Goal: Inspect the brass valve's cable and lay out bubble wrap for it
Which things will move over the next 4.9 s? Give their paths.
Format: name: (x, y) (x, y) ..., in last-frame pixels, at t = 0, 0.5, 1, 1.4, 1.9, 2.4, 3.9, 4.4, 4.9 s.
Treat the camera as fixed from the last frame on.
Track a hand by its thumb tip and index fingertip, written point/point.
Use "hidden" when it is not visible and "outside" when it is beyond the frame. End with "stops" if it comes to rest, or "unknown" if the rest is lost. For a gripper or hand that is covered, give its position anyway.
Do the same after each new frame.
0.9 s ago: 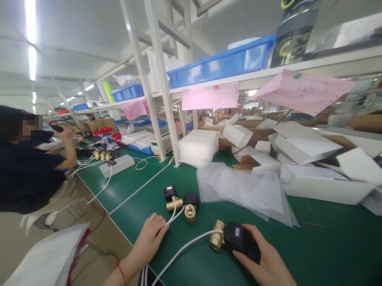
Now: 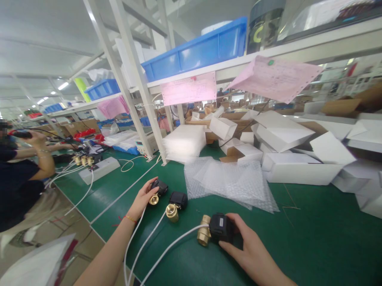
brass valve with black actuator and white cable: (215, 229) (226, 232) (254, 230) (248, 234) (244, 241) (238, 228) (235, 231) (224, 222) (205, 210)
left hand: (159, 186)/(158, 178) (202, 214)/(205, 201) (247, 225)/(249, 211) (235, 249)/(254, 214) (229, 249)/(259, 232) (236, 244)/(247, 215) (233, 205)/(233, 215) (218, 201)/(231, 206) (207, 198)/(225, 200)
right hand: (224, 240)/(221, 220) (232, 242)/(228, 222) (252, 239)/(252, 221) (249, 245)/(249, 219) (261, 221)/(245, 222) (260, 219)/(244, 216) (249, 233)/(235, 246) (246, 246)/(242, 247) (238, 280)/(235, 282)

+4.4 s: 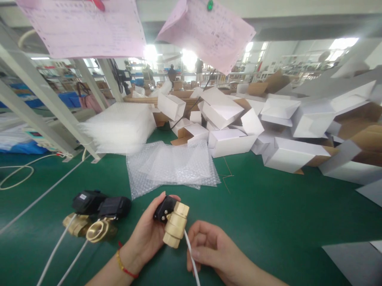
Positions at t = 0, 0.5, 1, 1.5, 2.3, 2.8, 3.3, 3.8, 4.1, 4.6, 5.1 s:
brass valve with black actuator and white cable: (172, 219) (146, 218) (158, 211) (165, 203) (173, 204) (177, 222) (172, 224) (159, 203) (173, 218) (182, 229) (182, 230)
left hand: (165, 196)/(177, 199) (152, 197)/(168, 198) (156, 195)/(171, 198) (158, 196)/(169, 192) (165, 194)/(168, 194) (182, 210)/(178, 205) (175, 210)/(173, 203) (153, 189)/(156, 189) (173, 201)/(172, 202) (183, 208)/(181, 212) (185, 209)/(181, 210)
right hand: (188, 253)/(189, 244) outside outside/(181, 284) (186, 254)/(180, 271) (189, 227)/(189, 244) (203, 202)/(207, 218) (187, 218)/(195, 235) (177, 238)/(168, 237) (177, 228)/(174, 232) (179, 222)/(187, 231) (180, 224)/(189, 230)

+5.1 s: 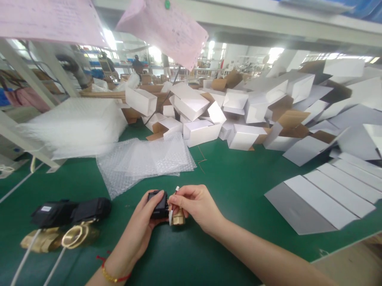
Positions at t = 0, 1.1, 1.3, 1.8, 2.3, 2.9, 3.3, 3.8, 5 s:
brass valve with black actuator and white cable: (166, 208) (165, 207) (166, 208) (168, 208) (165, 209) (163, 210) (170, 204) (198, 190) (210, 178)
clear bubble wrap bag: (146, 156) (146, 156) (146, 156) (146, 156) (146, 156) (146, 156) (146, 156) (152, 158) (162, 221)
left hand: (167, 191)/(163, 196) (166, 190)/(163, 195) (166, 191)/(163, 196) (168, 192)/(165, 195) (165, 195)/(159, 194) (158, 194)/(159, 192) (150, 188)/(158, 186) (177, 166)/(178, 159) (189, 241)/(198, 240)
right hand: (163, 200)/(172, 206) (169, 195)/(167, 203) (168, 195)/(168, 204) (170, 195)/(170, 205) (170, 195)/(172, 202) (169, 200)/(176, 208) (177, 195)/(181, 203) (203, 184)/(208, 193) (216, 172)/(217, 181)

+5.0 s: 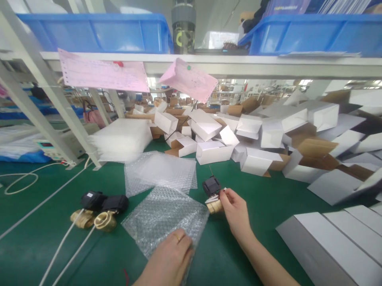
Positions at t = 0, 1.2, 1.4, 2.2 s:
brass valve with black actuator and white cable: (213, 195) (213, 195) (214, 194) (220, 192)
clear bubble wrap bag: (165, 223) (182, 228) (166, 213) hidden
left hand: (186, 251)/(195, 255) (152, 208)/(149, 212) (138, 196)/(138, 197) unknown
right hand: (219, 190)/(220, 200) (219, 191)/(220, 201) (220, 190)/(221, 199) (229, 190)/(229, 201)

